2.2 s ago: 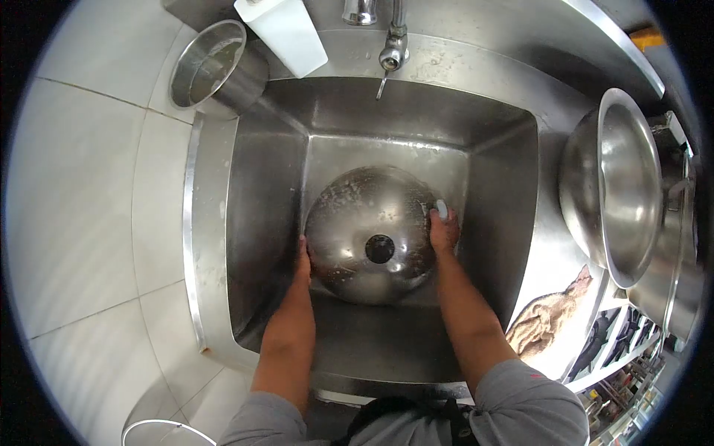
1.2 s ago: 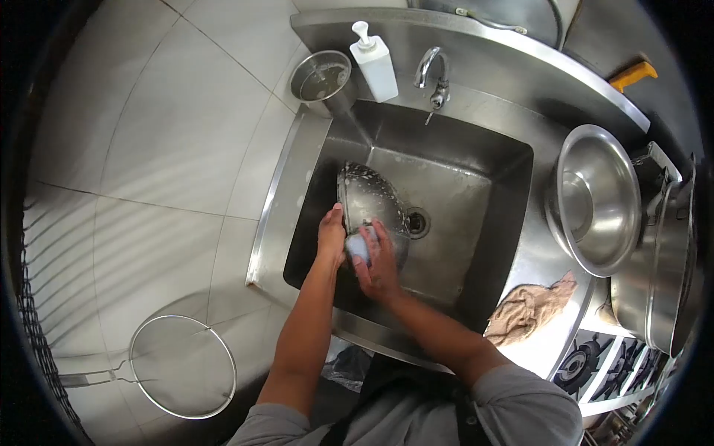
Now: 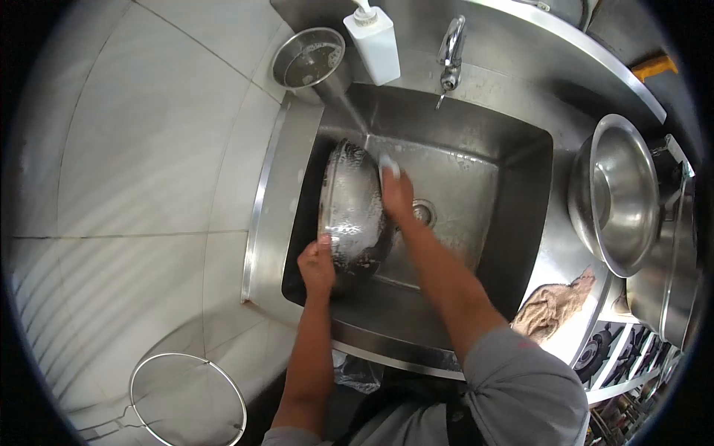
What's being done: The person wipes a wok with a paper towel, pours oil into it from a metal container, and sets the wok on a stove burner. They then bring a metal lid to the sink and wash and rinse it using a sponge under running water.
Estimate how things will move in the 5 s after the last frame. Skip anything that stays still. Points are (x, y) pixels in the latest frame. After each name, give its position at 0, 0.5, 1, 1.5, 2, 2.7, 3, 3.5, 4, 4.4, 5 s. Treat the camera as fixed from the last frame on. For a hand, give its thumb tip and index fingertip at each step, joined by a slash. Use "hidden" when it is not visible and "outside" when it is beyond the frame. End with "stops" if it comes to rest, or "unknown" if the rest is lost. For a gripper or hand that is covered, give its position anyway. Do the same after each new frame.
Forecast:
domed steel lid with black knob: (354, 210) (362, 194) (368, 185) (355, 192) (367, 198) (360, 177) (374, 181) (376, 196) (371, 204) (363, 188) (370, 178)
light blue sponge: (389, 167) (344, 265) (345, 237) (395, 156) (361, 167) (404, 145) (384, 215) (378, 229) (352, 158) (407, 180) (394, 229)
left hand: (324, 239)/(329, 254) (328, 200)/(331, 225) (327, 168)/(341, 171) (323, 224)/(327, 231) (334, 184)/(345, 184) (335, 195)/(331, 208) (348, 168)/(358, 183) (341, 185)/(356, 191) (337, 187)/(348, 193) (341, 174)/(327, 202) (340, 139)/(331, 167)
right hand: (384, 167)/(389, 170) (341, 261)/(346, 234) (338, 238)/(339, 216) (392, 151)/(397, 145) (355, 182)/(362, 154) (401, 145)/(408, 147) (376, 211)/(393, 190) (374, 220)/(379, 199) (353, 174)/(358, 152) (395, 181)/(405, 176) (395, 214)/(389, 218)

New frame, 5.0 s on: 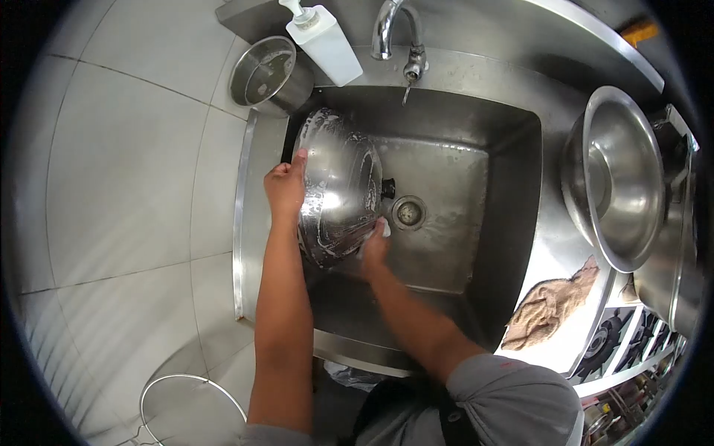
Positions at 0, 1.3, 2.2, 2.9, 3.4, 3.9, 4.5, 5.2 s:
domed steel lid with black knob: (339, 188) (335, 209) (366, 197) (380, 208) (361, 208) (355, 200) (352, 203) (386, 212)
light blue sponge: (379, 232) (299, 111) (268, 78) stops
chrome faucet lever: (406, 94) (406, 94) (416, 91) (433, 84) stops
left hand: (302, 151)/(297, 182) (313, 197)/(300, 223) (357, 179)/(341, 185) (362, 159)/(353, 171) (348, 148)/(324, 168) (358, 150)/(324, 135) (322, 152)/(298, 161) (305, 206)/(316, 209)
right hand: (376, 218)/(373, 222) (249, 88)/(274, 76) (425, 93)/(422, 90) (377, 138)/(375, 144) (379, 129)/(367, 135) (383, 123)/(371, 133) (386, 137)/(377, 138) (442, 249)/(417, 257)

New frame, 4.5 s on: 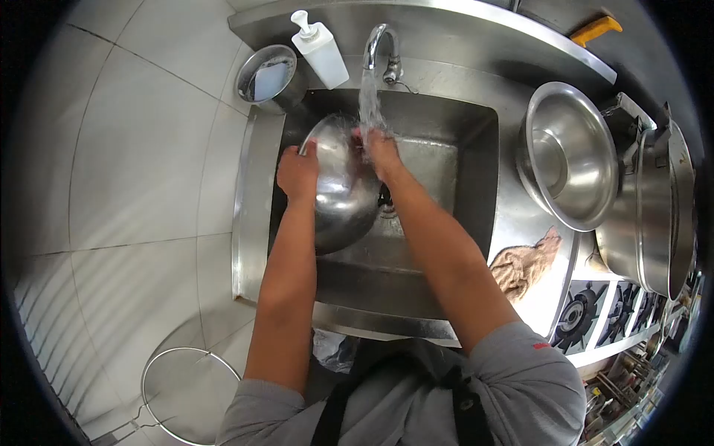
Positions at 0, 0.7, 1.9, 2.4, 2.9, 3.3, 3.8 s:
domed steel lid with black knob: (340, 184) (368, 195) (393, 210) (380, 199) (378, 203) (382, 227) (438, 260)
left hand: (317, 141)/(295, 150) (298, 190)/(307, 194) (331, 218)/(329, 205) (316, 246)/(313, 224) (366, 225)/(369, 228) (334, 212)/(336, 209) (333, 160)/(331, 149)
right hand: (368, 131)/(360, 132) (417, 224)/(396, 234) (345, 267)/(354, 255) (451, 208)/(457, 188) (466, 256)/(468, 220) (486, 278)/(503, 236) (534, 226)/(530, 202)

